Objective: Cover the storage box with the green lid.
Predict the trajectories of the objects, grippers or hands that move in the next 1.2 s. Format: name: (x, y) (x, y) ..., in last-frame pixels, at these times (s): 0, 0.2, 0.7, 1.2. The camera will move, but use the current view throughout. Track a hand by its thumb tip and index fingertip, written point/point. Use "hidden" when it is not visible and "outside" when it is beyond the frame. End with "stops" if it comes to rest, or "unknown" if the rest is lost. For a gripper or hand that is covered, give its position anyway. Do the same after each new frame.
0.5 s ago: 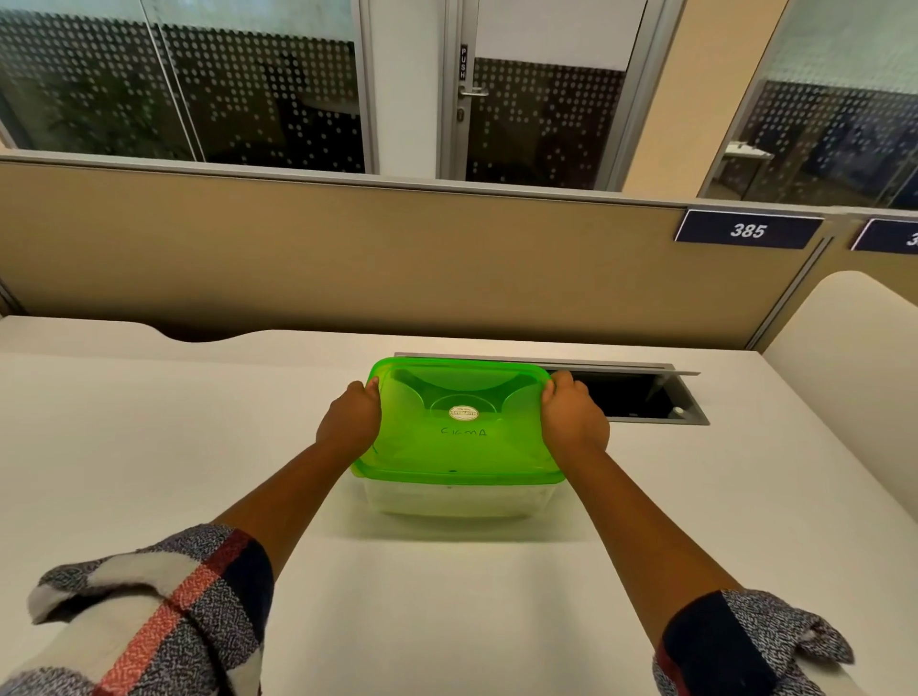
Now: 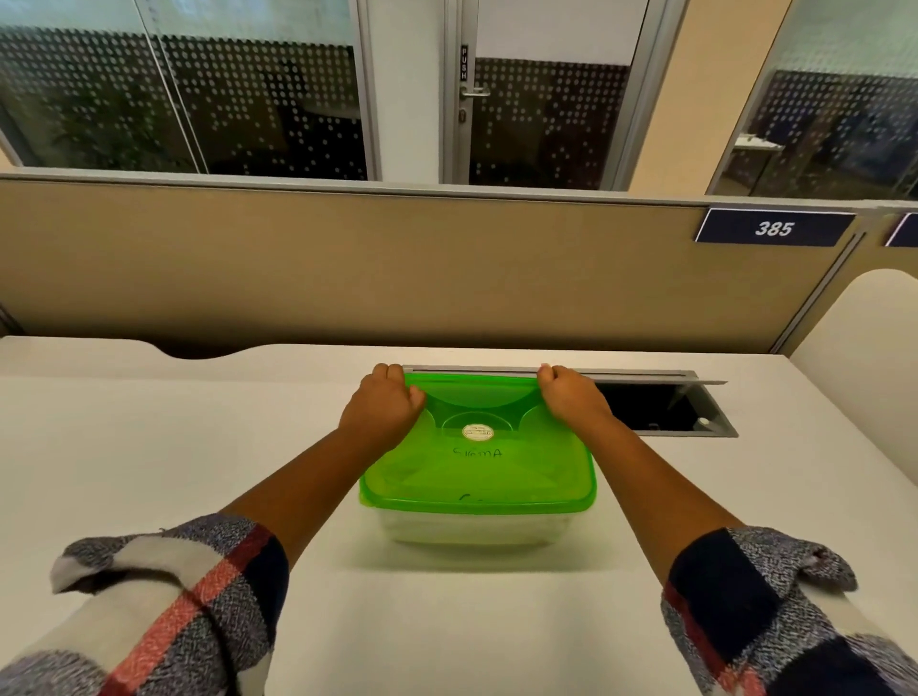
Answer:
left hand: (409, 381)/(395, 375) (418, 368)/(394, 374) (407, 362)/(401, 383) (408, 367)/(400, 391)

